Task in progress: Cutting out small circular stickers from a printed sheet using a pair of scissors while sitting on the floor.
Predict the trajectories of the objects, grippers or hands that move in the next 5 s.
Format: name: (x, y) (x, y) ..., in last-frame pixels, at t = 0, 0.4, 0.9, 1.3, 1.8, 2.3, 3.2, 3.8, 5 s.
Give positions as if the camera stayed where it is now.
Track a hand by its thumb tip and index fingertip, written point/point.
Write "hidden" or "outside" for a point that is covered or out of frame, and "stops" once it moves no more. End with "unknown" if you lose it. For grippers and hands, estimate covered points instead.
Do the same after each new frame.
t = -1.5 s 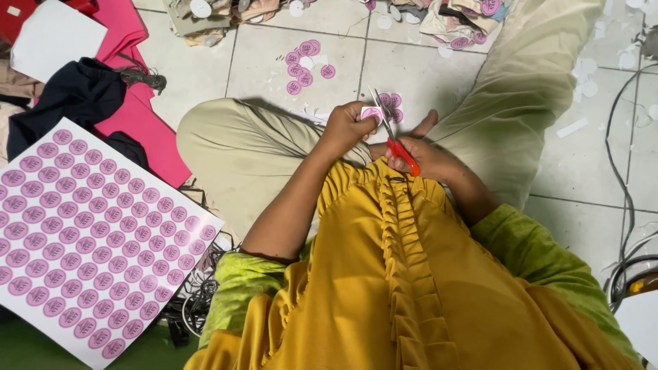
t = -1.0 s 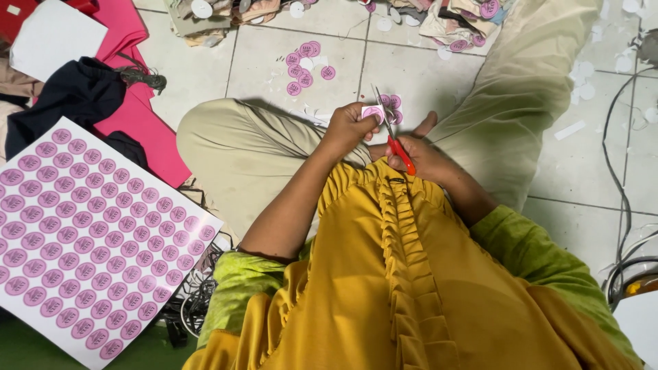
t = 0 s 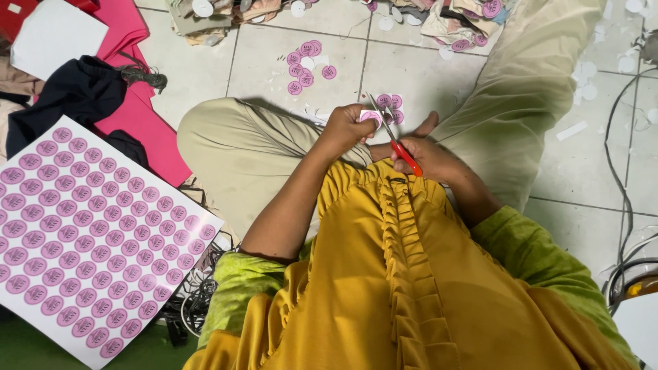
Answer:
red-handled scissors: (394, 141) (394, 143) (395, 144) (396, 145) (395, 142) (399, 133) (397, 120) (393, 128) (385, 127)
pink round sticker on white backing: (370, 119) (368, 121) (367, 122) (367, 123) (365, 121) (371, 116) (362, 98) (377, 102) (373, 104)
left hand: (373, 125)/(373, 125) (369, 129)/(370, 129) (367, 132)/(367, 132) (367, 134)/(365, 135) (366, 130)/(365, 132) (374, 128)/(370, 123) (364, 105)/(367, 105) (380, 110)/(382, 109) (380, 109)/(377, 112)
right hand: (389, 167)/(396, 160) (391, 170)/(397, 161) (391, 170)/(397, 161) (392, 172)/(399, 163) (389, 167)/(401, 161) (388, 163)/(390, 157) (391, 140)/(388, 137) (395, 149)/(383, 142) (387, 152)/(379, 143)

